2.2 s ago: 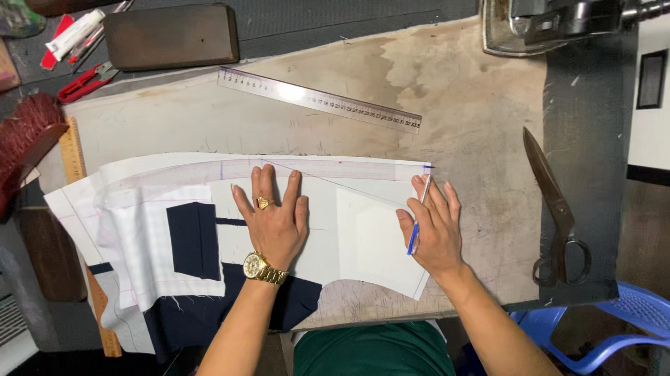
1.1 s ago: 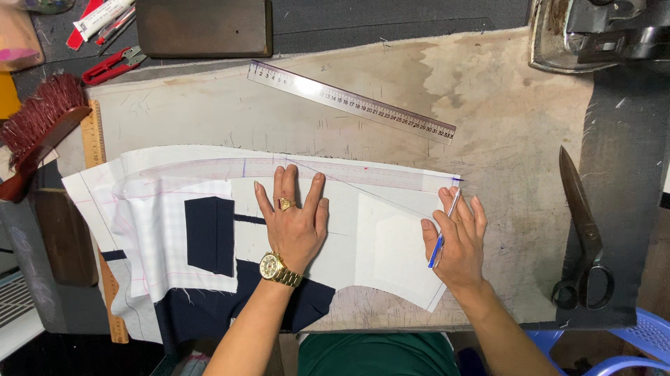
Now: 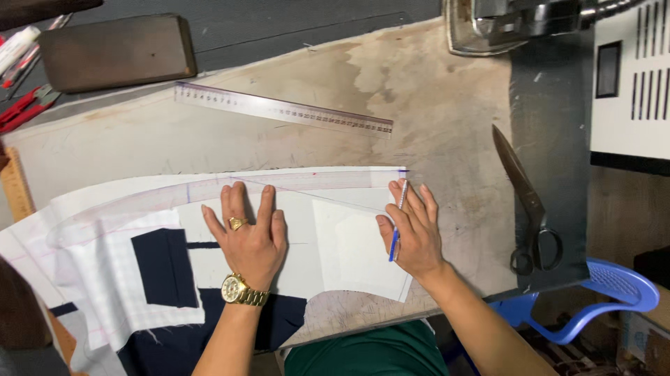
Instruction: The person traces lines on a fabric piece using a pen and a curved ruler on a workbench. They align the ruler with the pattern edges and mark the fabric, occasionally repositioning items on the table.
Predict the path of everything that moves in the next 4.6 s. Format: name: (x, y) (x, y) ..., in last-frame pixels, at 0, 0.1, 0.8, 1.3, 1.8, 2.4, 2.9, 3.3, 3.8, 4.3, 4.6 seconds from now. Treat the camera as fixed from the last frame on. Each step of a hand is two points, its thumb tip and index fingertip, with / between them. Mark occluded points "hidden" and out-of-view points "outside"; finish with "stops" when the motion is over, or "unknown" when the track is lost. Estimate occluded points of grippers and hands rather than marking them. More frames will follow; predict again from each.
blue and clear ballpoint pen: (398, 220) (399, 220) (398, 218) (408, 219) (239, 166) (284, 166) (231, 164) (229, 164) (309, 162) (339, 164) (390, 213)
transparent curved ruler: (256, 185) (254, 183) (252, 185) (246, 186) (234, 184) (232, 185) (232, 180) (232, 182) (233, 188) stops
left hand: (277, 210)/(272, 187) (278, 211)/(273, 187) (271, 206)/(273, 185) (309, 215)/(301, 185) (306, 215)/(299, 194) (304, 217)/(295, 190) (306, 216)/(300, 192) (306, 216)/(302, 189) (303, 217)/(296, 185) stops
right hand: (377, 216)/(385, 209) (379, 216)/(386, 208) (380, 213)/(387, 206) (394, 213)/(391, 198) (220, 176)/(217, 178) (264, 174)/(276, 176) (214, 181)/(226, 182) (213, 179)/(224, 180) (288, 172)/(298, 175) (316, 171)/(315, 170) (377, 208)/(369, 194)

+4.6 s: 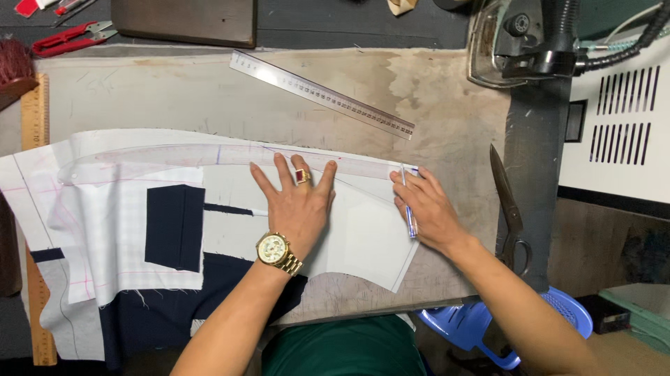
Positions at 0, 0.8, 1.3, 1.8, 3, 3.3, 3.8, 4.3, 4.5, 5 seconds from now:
blue and clear ballpoint pen: (407, 204) (366, 141) (353, 147) (296, 139) (431, 160) (388, 143) (444, 157) (381, 145) (453, 158) (432, 184)
transparent curved ruler: (270, 158) (274, 158) (265, 154) (261, 157) (274, 158) (272, 155) (273, 157) (272, 156) (276, 156) (291, 158)
left hand: (331, 194)/(330, 164) (385, 199)/(380, 183) (379, 199)/(381, 180) (376, 201)/(381, 178) (401, 203)/(407, 180) (402, 204)/(405, 182) (400, 204)/(407, 180) (399, 203)/(403, 183) (399, 202)/(408, 179) (390, 206)/(394, 187)
right hand: (396, 198)/(391, 184) (352, 146)/(342, 147) (338, 156)/(330, 159) (298, 154)/(305, 155) (409, 159)/(398, 159) (373, 156)/(365, 160) (429, 163)/(427, 170) (367, 155)/(366, 162) (438, 163)/(434, 170) (416, 184)/(421, 179)

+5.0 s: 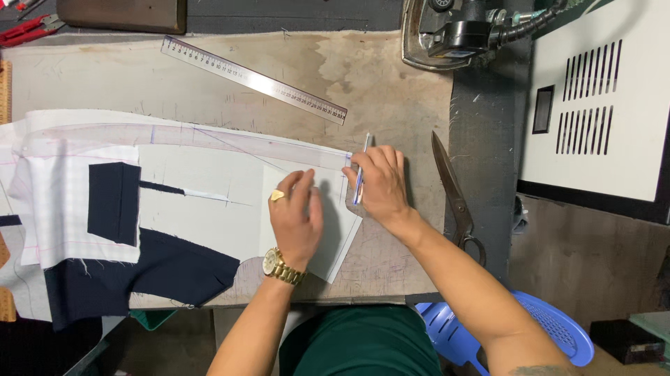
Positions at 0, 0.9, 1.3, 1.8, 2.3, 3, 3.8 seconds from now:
blue and clear ballpoint pen: (362, 170) (365, 228) (379, 211) (372, 209) stops
transparent curved ruler: (207, 137) (233, 168) (246, 149) (252, 146) (255, 147) stops
left hand: (312, 189)/(312, 170) (253, 187)/(260, 150) (320, 198)/(319, 168) (331, 193)/(331, 165) stops
right hand: (345, 170)/(352, 164) (345, 224)/(352, 217) (361, 202)/(368, 199) (358, 199)/(360, 196) stops

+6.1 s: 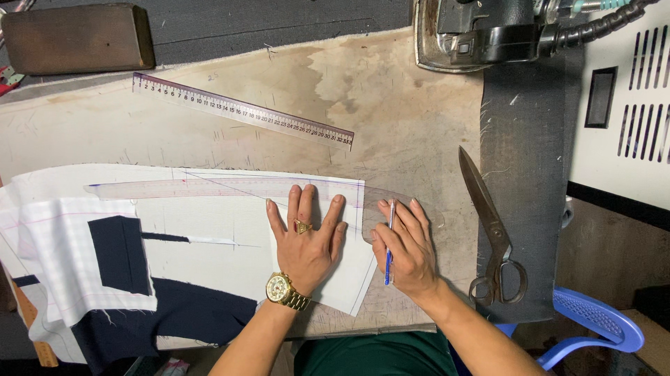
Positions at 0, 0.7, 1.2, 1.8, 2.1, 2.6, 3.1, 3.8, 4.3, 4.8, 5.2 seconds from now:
blue and clear ballpoint pen: (389, 243) (390, 244) (389, 243) (389, 243) (390, 243) (389, 242) (423, 225) (357, 154) (369, 168) (367, 167) (348, 163)
transparent curved ruler: (262, 187) (262, 187) (261, 186) (261, 186) (261, 186) (260, 184) (257, 178) stops
right hand: (374, 231)/(375, 228) (375, 232)/(376, 228) (375, 231)/(375, 227) (375, 230)/(376, 227) (375, 230)/(376, 226) (375, 230)/(376, 226) (386, 210)/(380, 204) (338, 168)/(342, 177) (349, 176)/(360, 187) (346, 177)/(358, 185) (328, 173)/(343, 187)

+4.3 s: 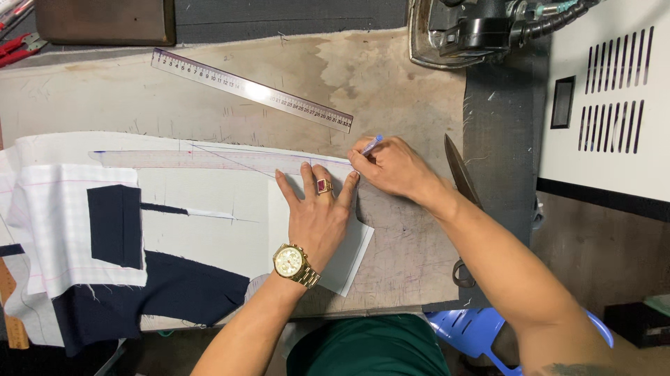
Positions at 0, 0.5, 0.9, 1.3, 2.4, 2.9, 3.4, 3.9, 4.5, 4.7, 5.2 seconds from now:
blue and clear ballpoint pen: (370, 147) (368, 147) (351, 142) (331, 140) (372, 145) (369, 151) (330, 147) (444, 219) (305, 248) (369, 235) (357, 234)
transparent curved ruler: (256, 163) (257, 162) (256, 161) (255, 160) (256, 161) (256, 161) (256, 158) (213, 134) (180, 84) stops
white and navy fabric piece: (173, 228) (173, 228) (173, 228) (173, 228) (173, 228) (173, 228) (173, 228) (173, 228) (184, 221) (186, 229) (189, 228)
left hand: (342, 201)/(349, 176) (342, 201)/(348, 176) (340, 201)/(347, 178) (340, 202)/(346, 181) (338, 202)/(348, 177) (338, 202)/(348, 177) (339, 201)/(346, 181) (289, 166)/(285, 140) (167, 179)/(165, 151) (101, 161)/(100, 146) outside
right hand: (351, 153)/(361, 166) (349, 154)/(358, 164) (333, 149)/(345, 165) (319, 150)/(329, 161) (351, 155)/(356, 163) (351, 157)/(360, 165) (316, 153)/(317, 159) (421, 207)/(419, 199) (301, 233)/(309, 223) (353, 223)/(367, 214) (343, 223)/(365, 214)

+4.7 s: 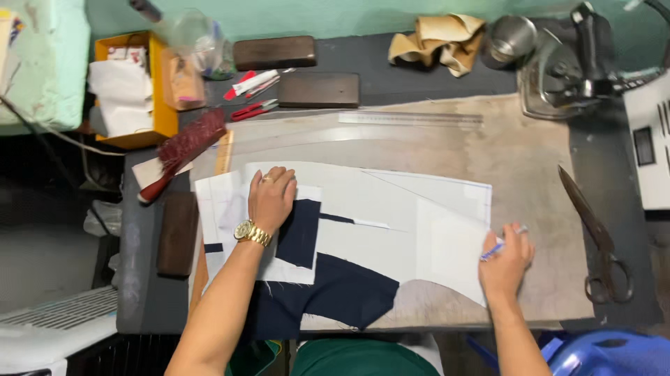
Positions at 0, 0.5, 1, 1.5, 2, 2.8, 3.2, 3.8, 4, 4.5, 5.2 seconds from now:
blue and clear ballpoint pen: (502, 243) (490, 244) (488, 242) (486, 242) (486, 241) (463, 235) (256, 229) (367, 256) (398, 270) (511, 272) (510, 205)
transparent curved ruler: (335, 134) (335, 134) (335, 134) (336, 138) (341, 142) (135, 237) (148, 234) hidden hidden hidden hidden
wide dark wooden block: (318, 90) (318, 90) (332, 90) (361, 88) stops
small clear template: hidden hidden hidden hidden hidden hidden hidden hidden hidden (398, 219) (474, 195)
left hand: (295, 180)/(295, 170) (234, 95)/(238, 95) (315, 101)/(304, 84) (346, 137)/(341, 121) (348, 138)/(348, 139) (129, 273)/(121, 260) (152, 224)/(152, 220) (175, 184)/(157, 183) (179, 189)/(167, 191) (394, 237)/(393, 225) (481, 219)/(483, 197)
right hand: (486, 234)/(499, 226) (478, 233)/(493, 228) (476, 235)/(488, 230) (476, 235)/(486, 229) (475, 234)/(486, 229) (449, 226)/(458, 218) (246, 220)/(245, 216) (357, 245)/(360, 237) (390, 258)/(392, 252) (501, 255)/(503, 251) (498, 195)/(500, 192)

